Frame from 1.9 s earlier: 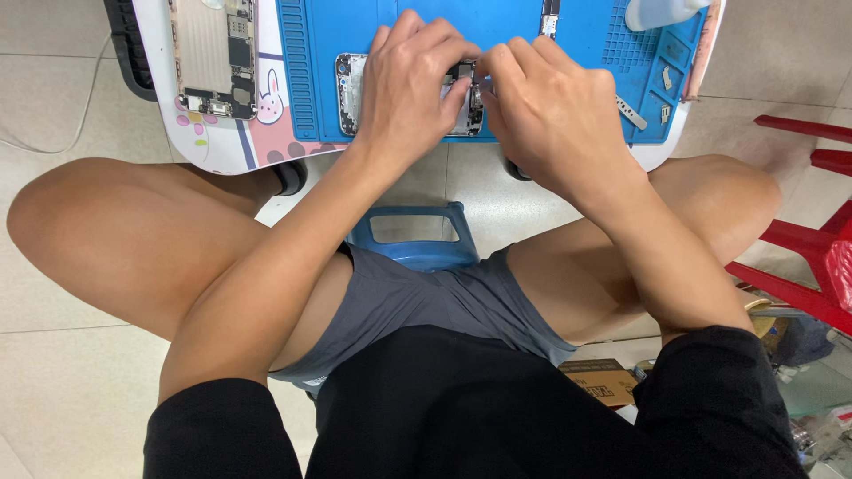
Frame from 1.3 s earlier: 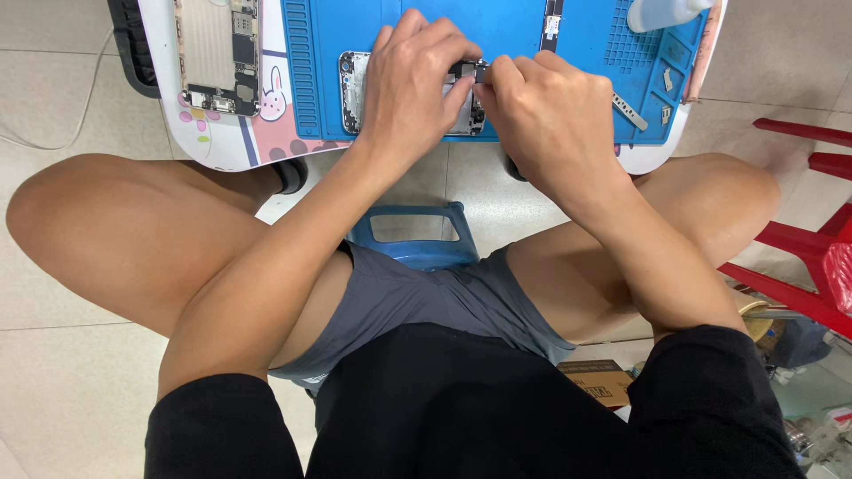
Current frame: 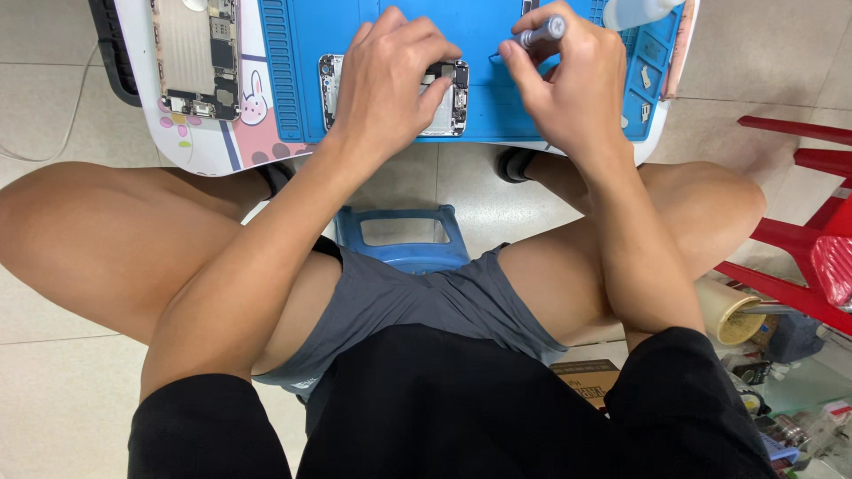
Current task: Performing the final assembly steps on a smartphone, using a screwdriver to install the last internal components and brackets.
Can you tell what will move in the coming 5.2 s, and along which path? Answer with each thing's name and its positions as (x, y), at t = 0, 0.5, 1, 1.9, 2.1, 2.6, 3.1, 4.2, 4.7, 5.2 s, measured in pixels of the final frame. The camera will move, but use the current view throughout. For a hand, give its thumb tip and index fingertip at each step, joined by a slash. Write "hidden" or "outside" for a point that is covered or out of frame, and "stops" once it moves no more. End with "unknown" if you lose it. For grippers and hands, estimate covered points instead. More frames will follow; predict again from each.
silver precision screwdriver: (535, 37) (514, 45) (508, 48) (498, 54) (489, 55) hidden hidden (478, 60) (479, 66) (512, 31)
left hand: (450, 80)/(455, 54) (453, 70)/(445, 77) (447, 67)/(440, 80) (437, 74)/(438, 76) (430, 73)/(421, 77) (425, 83)/(404, 70) (424, 85)/(399, 70) (424, 80)/(417, 69) stops
right hand: (506, 41)/(520, 40) (488, 49)/(496, 43) (482, 57)/(491, 48) (477, 64)/(489, 22) (468, 48)/(490, 43) (466, 38)/(496, 36) (480, 43)/(488, 33) (499, 30)/(487, 33) (491, 34)/(492, 40) (526, 15)/(523, 23)

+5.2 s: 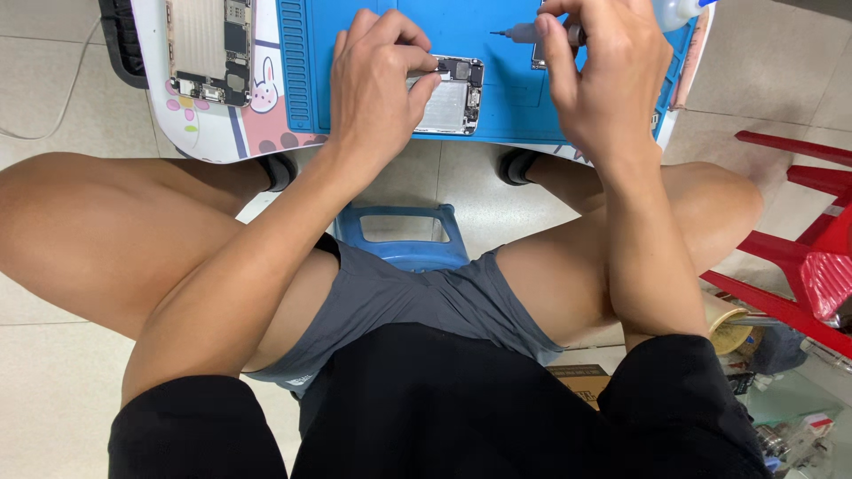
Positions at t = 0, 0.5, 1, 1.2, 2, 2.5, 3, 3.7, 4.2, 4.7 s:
silver precision screwdriver: (535, 32) (500, 46) (480, 60) (482, 54) (483, 49) (484, 48) (485, 52) (483, 56) stops
left hand: (441, 76)/(437, 65) (440, 77)/(437, 64) (434, 77)/(417, 68) (419, 79)/(414, 70) (422, 86)/(427, 75) (434, 75)/(425, 75) (428, 83)/(423, 87) (432, 74)/(420, 71) (429, 67)/(421, 78) (436, 77)/(432, 81)
right hand: (551, 17)/(547, 24) (496, 33)/(480, 45) (446, 75)/(445, 57) (447, 74)/(449, 59) (448, 72)/(452, 55) (449, 74)/(455, 56) (447, 73)/(453, 56) (450, 76)/(456, 59) (455, 73)/(457, 58) (467, 72)/(456, 59)

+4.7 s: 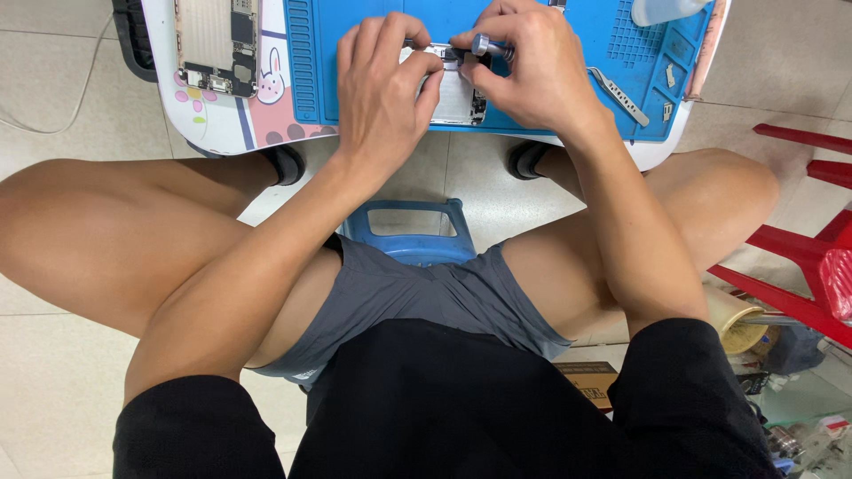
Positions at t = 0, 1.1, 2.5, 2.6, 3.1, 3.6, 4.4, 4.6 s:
silver precision screwdriver: (490, 48) (485, 39) (481, 42) (482, 43) (479, 67) (476, 90) (496, 73) (523, 65)
left hand: (437, 65)/(432, 70) (434, 59)/(425, 61) (418, 86)/(437, 63) (416, 86)/(437, 61) (411, 93)/(435, 66) (440, 81)/(441, 58) (449, 62)/(445, 52) (450, 65)/(445, 52)
right hand: (469, 61)/(458, 48) (461, 54)/(460, 49) (457, 52)/(460, 48) (461, 54)/(459, 43) (495, 72)/(458, 66) (478, 71)/(458, 64) (508, 75)/(474, 57) (512, 51)/(494, 39)

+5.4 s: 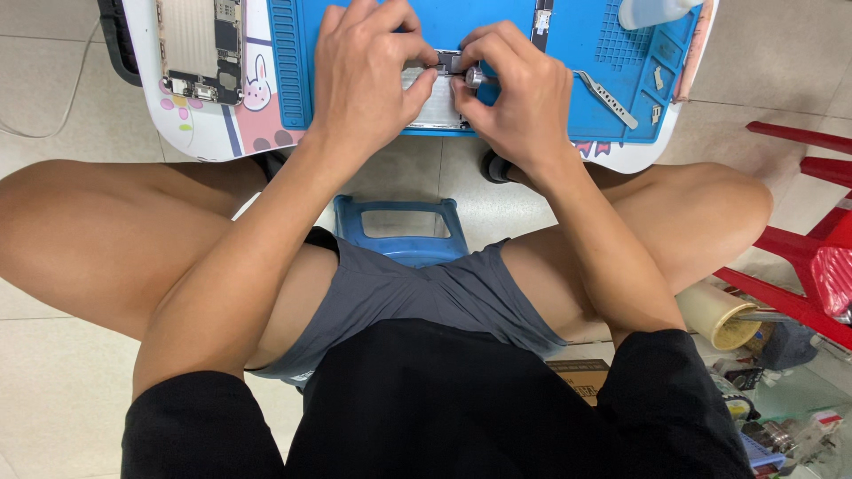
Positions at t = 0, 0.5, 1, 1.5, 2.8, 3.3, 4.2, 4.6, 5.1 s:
silver precision screwdriver: (481, 77) (457, 76) (483, 65) (471, 66) (474, 72) (474, 70) (475, 68) (483, 68) (466, 82)
left hand: (437, 66)/(432, 61) (429, 65)/(429, 62) (448, 67)/(427, 58) (438, 60)/(430, 60) (416, 105)/(416, 70) (435, 87)/(414, 59) (442, 73)/(426, 57) (443, 66)/(420, 64) (443, 68)/(424, 57)
right hand: (466, 77)/(465, 67) (448, 68)/(461, 57) (452, 68)/(469, 54) (462, 73)/(471, 58) stops

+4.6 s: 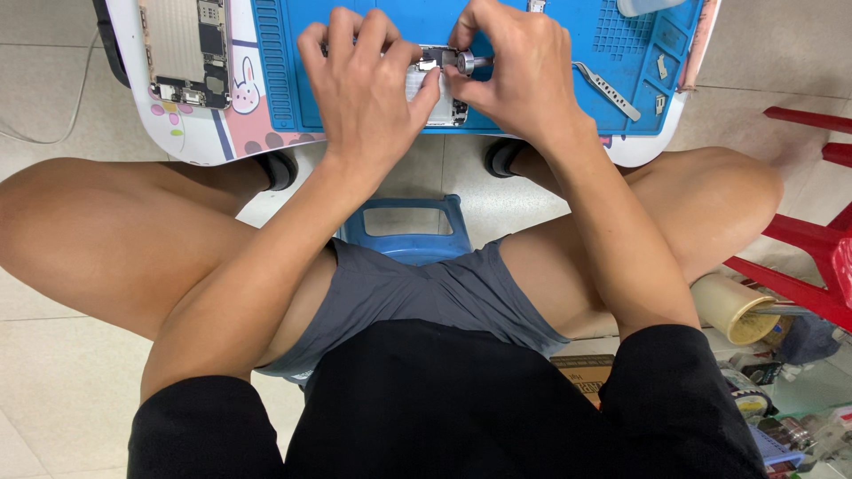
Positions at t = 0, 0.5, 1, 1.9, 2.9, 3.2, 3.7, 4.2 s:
silver precision screwdriver: (474, 63) (458, 77) (471, 66) (473, 55) (476, 53) (488, 47) (599, 101) (584, 75)
left hand: (433, 63)/(408, 61) (434, 64)/(413, 53) (433, 61)/(415, 54) (439, 59)/(426, 44) (435, 61)/(428, 41) stops
right hand: (455, 70)/(467, 49) (460, 70)/(464, 50) (458, 67)/(469, 44) (457, 62)/(464, 44) (452, 61)/(460, 48) (462, 62)/(468, 47) (641, 65)/(570, 80) (549, 61)/(548, 66)

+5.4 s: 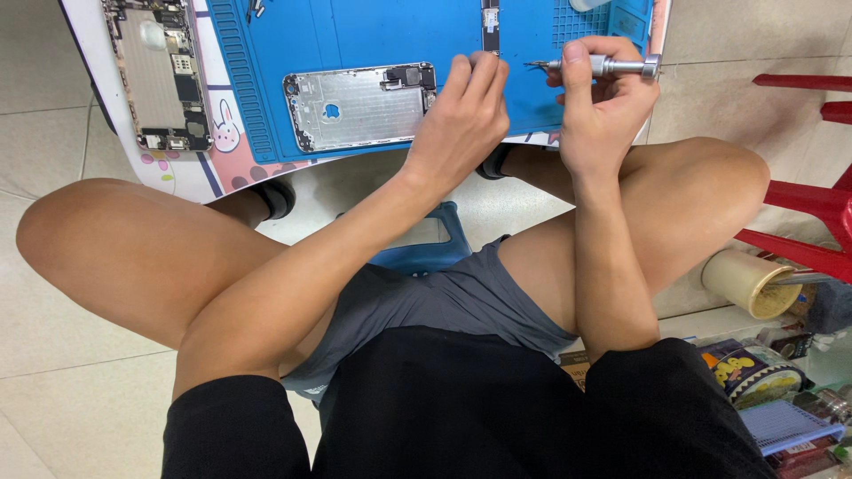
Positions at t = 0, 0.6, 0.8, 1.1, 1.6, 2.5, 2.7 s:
silver precision screwdriver: (602, 65) (603, 55) (594, 56) (492, 83) (479, 75) (478, 67) (475, 66)
left hand: (487, 82)/(473, 91) (483, 86)/(478, 86) (436, 72)/(437, 82) (401, 79)/(415, 77) (394, 81)/(405, 77) (396, 78)/(409, 69) (393, 75)/(407, 67)
right hand: (572, 44)/(570, 53) (581, 33)/(573, 40) (579, 36)/(563, 41) (458, 85)/(464, 70) (442, 76)/(448, 62) (446, 64)/(449, 59) (443, 63)/(448, 56)

